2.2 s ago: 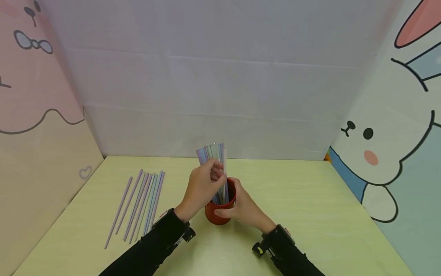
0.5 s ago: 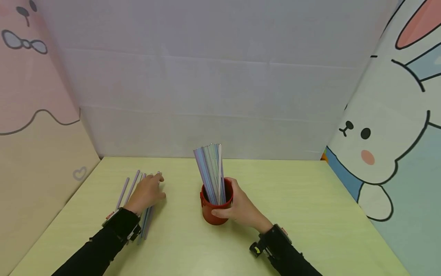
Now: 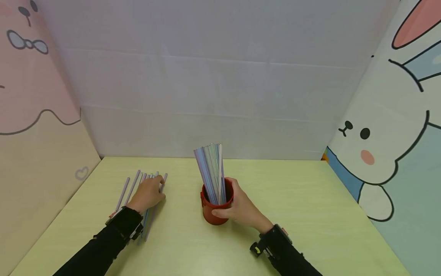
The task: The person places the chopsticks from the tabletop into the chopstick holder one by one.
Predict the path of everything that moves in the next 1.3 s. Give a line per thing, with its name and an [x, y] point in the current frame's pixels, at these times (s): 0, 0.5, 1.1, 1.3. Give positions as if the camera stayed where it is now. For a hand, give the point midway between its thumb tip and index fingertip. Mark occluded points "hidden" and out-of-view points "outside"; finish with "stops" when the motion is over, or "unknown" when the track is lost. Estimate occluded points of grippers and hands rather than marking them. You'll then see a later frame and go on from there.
purple chopstick: [158, 201] [168, 190] [178, 165] [187, 155]
left hand: [163, 189] [170, 186] [177, 155] [186, 147]

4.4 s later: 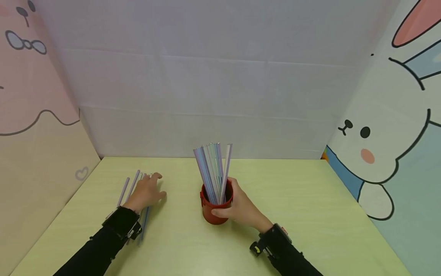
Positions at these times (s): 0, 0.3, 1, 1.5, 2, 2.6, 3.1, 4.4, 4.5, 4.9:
blue chopstick: hidden [151, 208] [166, 193] [181, 165] [210, 157] [219, 170] [225, 174] hidden hidden hidden
left hand: [162, 186] [161, 188] [171, 176] [178, 148] [207, 144] [215, 162] [218, 169] [156, 187] [156, 190] [155, 193]

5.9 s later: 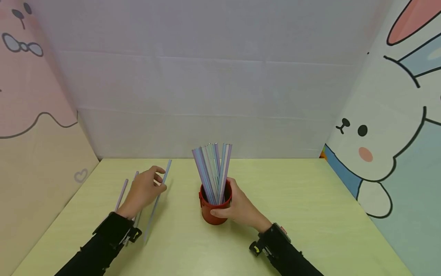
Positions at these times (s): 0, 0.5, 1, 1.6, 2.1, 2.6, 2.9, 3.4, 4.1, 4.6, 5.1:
blue chopstick: [158, 199] [172, 175] [202, 152] [216, 169] [218, 173] hidden hidden hidden hidden hidden hidden
pale green chopstick: [141, 209] [141, 209] [141, 209] [141, 209] [141, 209] [141, 209] [141, 209] [145, 209] [149, 209] [157, 201] [167, 177]
left hand: [164, 179] [171, 156] [199, 141] [212, 159] [214, 169] [186, 157] [162, 166] [155, 189] [152, 191] [161, 192] [168, 164]

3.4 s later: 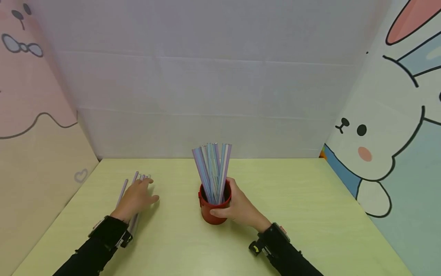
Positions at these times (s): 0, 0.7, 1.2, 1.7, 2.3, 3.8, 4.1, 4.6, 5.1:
pale green chopstick: [144, 208] [149, 208] [157, 201] [166, 177] [200, 150] hidden hidden hidden hidden
left hand: [155, 189] [152, 191] [160, 192] [167, 164] [198, 145] [197, 162] [162, 157] [153, 182] [149, 193]

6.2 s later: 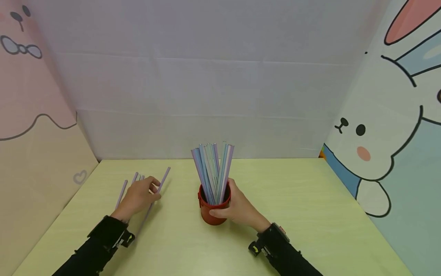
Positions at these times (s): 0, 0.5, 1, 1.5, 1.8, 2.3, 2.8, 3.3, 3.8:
purple chopstick: [154, 199] [175, 177] [200, 155] [211, 165] [214, 171] hidden hidden hidden hidden
left hand: [159, 190] [175, 167] [198, 147] [209, 159] [212, 168] [209, 172] [176, 162] [155, 179] [148, 191]

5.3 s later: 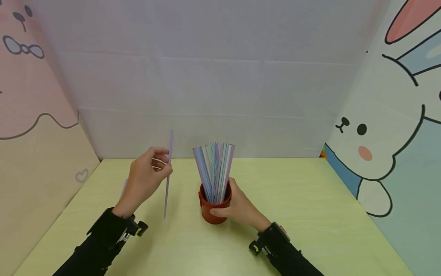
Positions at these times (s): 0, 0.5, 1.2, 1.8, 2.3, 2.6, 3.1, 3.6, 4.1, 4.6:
purple chopstick: [169, 174] [196, 152] [210, 170] [211, 174] hidden hidden hidden hidden hidden hidden
pale green chopstick: [130, 208] [130, 208] [130, 208] [130, 208] [130, 208] [130, 208] [130, 208] [130, 208] [140, 204] [160, 180]
left hand: [168, 161] [193, 145] [208, 167] [208, 173] [190, 164] [162, 160] [143, 181] [138, 194] [142, 197] [159, 172]

